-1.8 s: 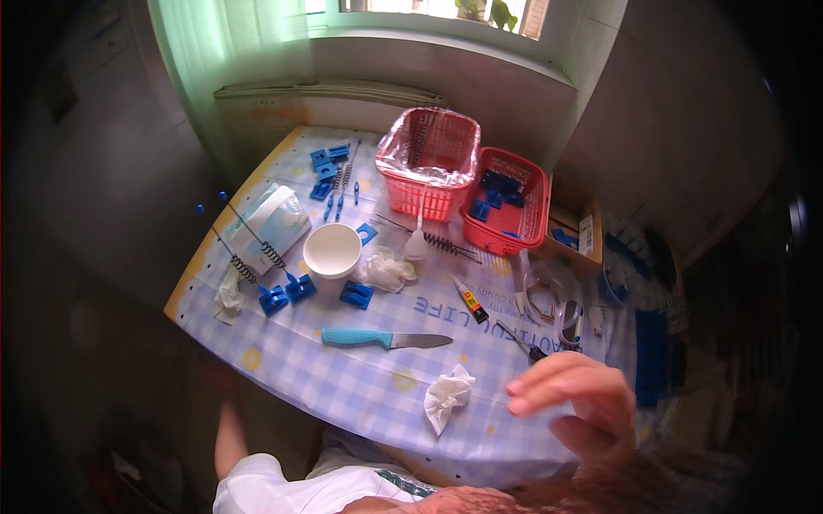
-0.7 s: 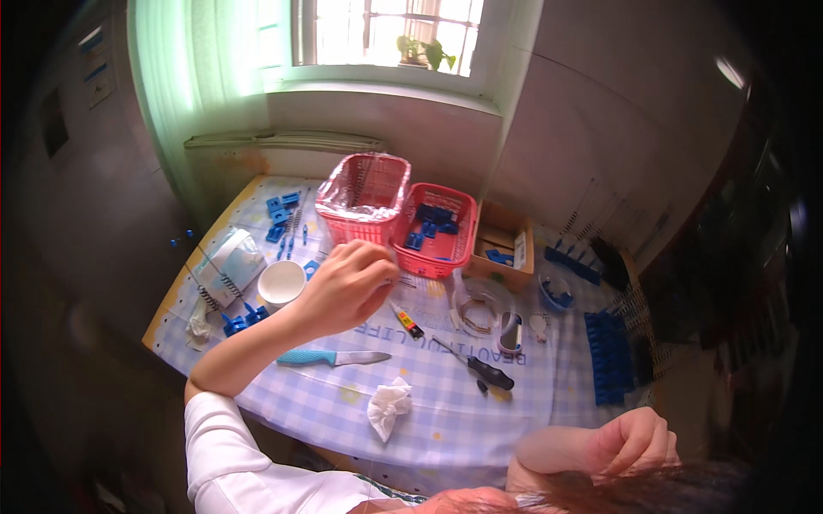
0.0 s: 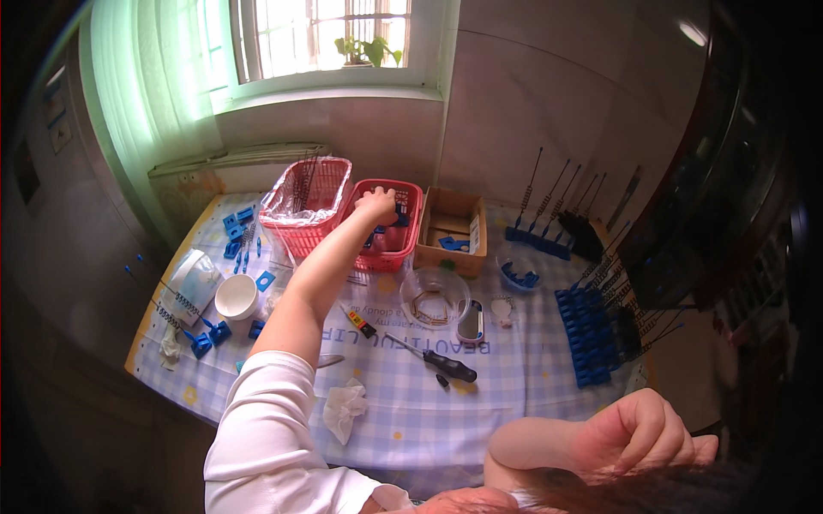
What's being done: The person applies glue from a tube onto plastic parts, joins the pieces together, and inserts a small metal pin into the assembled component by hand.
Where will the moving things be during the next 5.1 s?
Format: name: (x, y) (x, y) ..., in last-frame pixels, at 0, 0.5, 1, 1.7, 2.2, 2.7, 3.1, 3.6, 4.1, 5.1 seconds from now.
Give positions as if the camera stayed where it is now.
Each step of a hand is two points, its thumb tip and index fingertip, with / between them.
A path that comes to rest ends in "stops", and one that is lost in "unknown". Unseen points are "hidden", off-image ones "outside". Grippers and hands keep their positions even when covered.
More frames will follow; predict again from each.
blue slotted plastic bracket: hidden hidden hidden (392, 290) (366, 386) stops
left hand: (396, 220)/(387, 195) (368, 239)/(365, 230) (394, 229)/(393, 214) (383, 304)/(388, 283) (355, 397)/(360, 378) stops
right hand: (703, 450)/(671, 469) (695, 468)/(666, 476) (679, 471)/(669, 462) (659, 362)/(629, 349) (456, 196)/(456, 190) (476, 257)/(465, 239) (455, 255)/(447, 226) (453, 266)/(446, 232) (450, 270)/(446, 230) (441, 258)/(448, 238)

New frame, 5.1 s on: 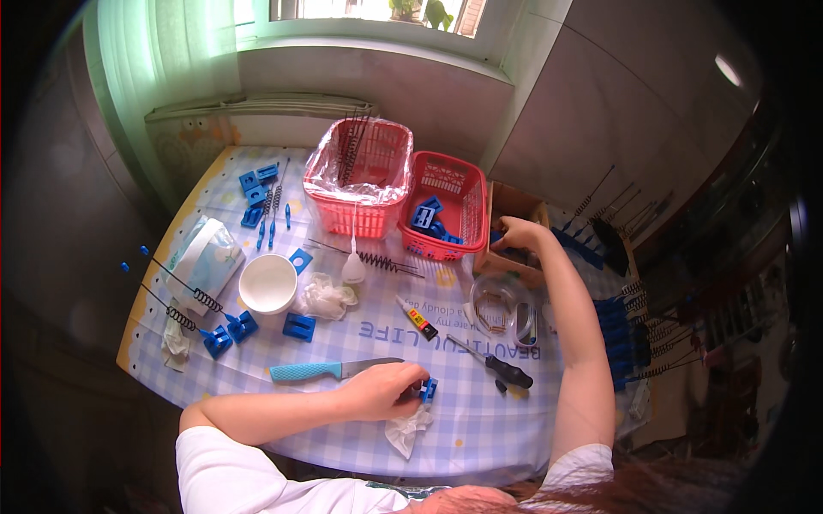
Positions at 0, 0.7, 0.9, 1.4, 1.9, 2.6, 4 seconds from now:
blue plastic plate with round hole: hidden (511, 220) (497, 220) (432, 298) stops
right hand: (492, 250)/(498, 229) (520, 224)/(514, 217) (511, 218)/(503, 212) (505, 242)/(508, 235) (496, 250)/(505, 242) (506, 234)/(512, 230) (470, 259)/(465, 252)

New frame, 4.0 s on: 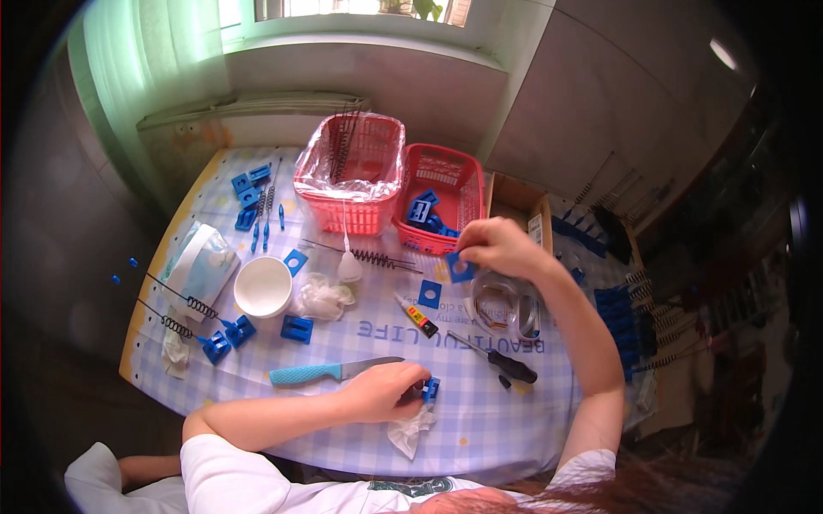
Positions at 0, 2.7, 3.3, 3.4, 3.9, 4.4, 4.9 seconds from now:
blue plastic plate with round hole: (459, 266) (441, 277) stops
blue plastic plate with round hole: hidden (482, 238) (425, 274) stops
blue plastic plate with round hole: hidden hidden hidden hidden hidden (511, 203) (441, 288)
right hand: (470, 252)/(465, 245) (494, 248)/(481, 224) (520, 245)/(509, 242) (521, 246)/(512, 240) (518, 234)/(510, 227) (521, 211)/(518, 202) (458, 277)/(454, 265)

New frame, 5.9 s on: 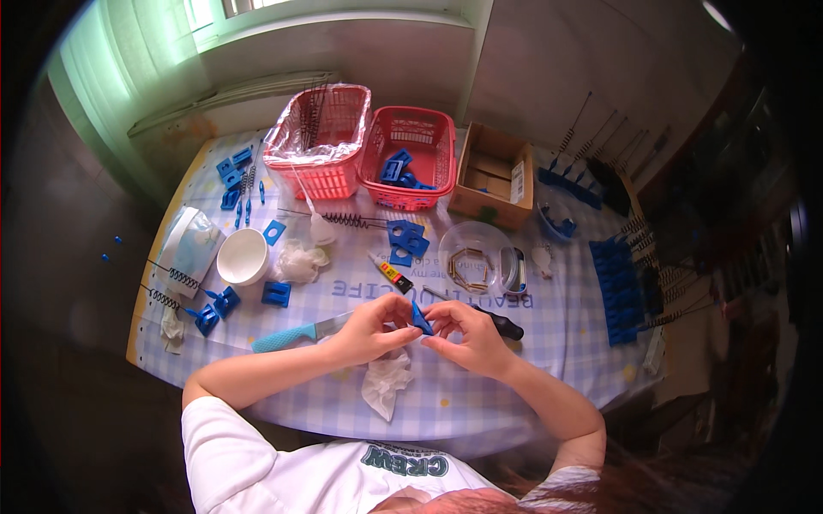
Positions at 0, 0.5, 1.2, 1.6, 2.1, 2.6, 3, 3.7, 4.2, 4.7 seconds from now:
blue slotted plastic bracket: (420, 320) (424, 319) (416, 333) (420, 333) (416, 340) (420, 349) stops
left hand: (416, 333)/(414, 315) (408, 331)/(407, 312) (403, 328)/(410, 317) (407, 335)/(414, 318) (404, 344)/(413, 329) (406, 352)/(414, 340) (405, 354)/(415, 341) (408, 354)/(416, 342) stops
right hand: (428, 345)/(428, 315) (436, 327)/(429, 323) (429, 345)/(420, 317) (423, 356)/(415, 322) (439, 348)/(439, 327) (552, 249)/(546, 243) (540, 255)/(536, 250) unknown

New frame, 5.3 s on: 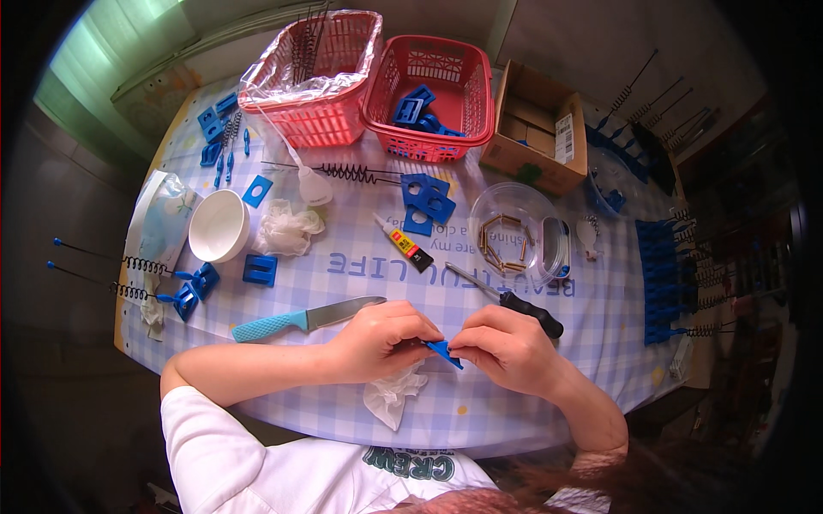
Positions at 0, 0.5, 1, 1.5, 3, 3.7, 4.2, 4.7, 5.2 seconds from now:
blue slotted plastic bracket: (444, 352) (443, 351) (444, 351) (444, 355) (434, 359) (443, 332) (445, 321) (440, 332) (439, 344)
blue plastic plate with round hole: (438, 206) (438, 206) (438, 206) (438, 206) (438, 206) (438, 206) (438, 206) (438, 206) (436, 228)
left hand: (426, 354)/(435, 341) (426, 354)/(435, 341) (426, 354)/(435, 340) (426, 358)/(436, 345) (432, 359)/(446, 338) (429, 327)/(434, 307) (427, 317)/(436, 296) (431, 335)/(441, 310) (428, 339)/(434, 313)
right hand: (459, 355)/(462, 344) (459, 355)/(462, 344) (463, 354)/(462, 347) (461, 354)/(464, 343) (441, 342)/(414, 349) (587, 229)/(585, 225) (576, 234)/(578, 225) (448, 343)/(452, 309) (446, 225)/(439, 208)

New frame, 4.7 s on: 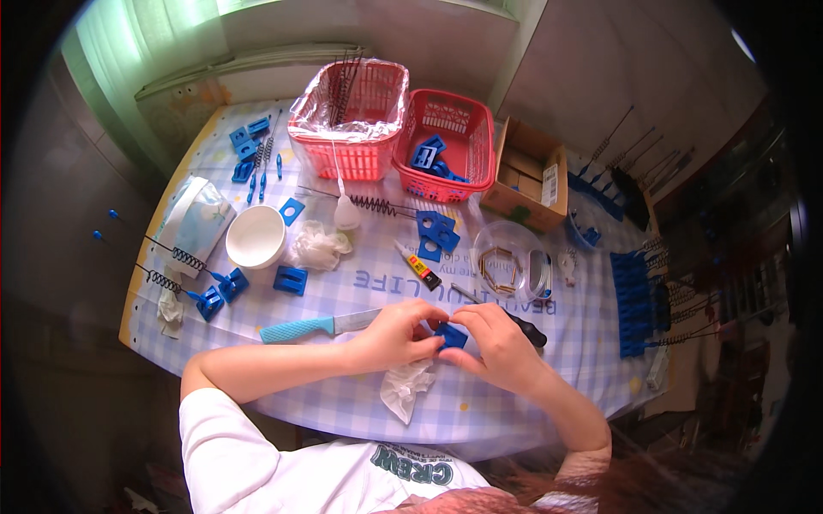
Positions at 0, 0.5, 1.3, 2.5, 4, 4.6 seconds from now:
blue plastic plate with round hole: (446, 239) (445, 256) (443, 287) (438, 309) (441, 308) (448, 335)
glue tube with white nozzle: (420, 269) (420, 269) hidden (400, 262) (428, 311) (436, 338)
left hand: (440, 343)/(448, 323) (437, 345)/(442, 324) (395, 296)/(424, 260) (404, 263)/(405, 256) (419, 295)/(423, 300) (429, 323)/(434, 326)
right hand: (455, 347)/(459, 319) (452, 254)/(448, 240) (454, 287)/(451, 263) (450, 315)/(451, 295) (439, 347)/(446, 336) (456, 345)/(439, 316)

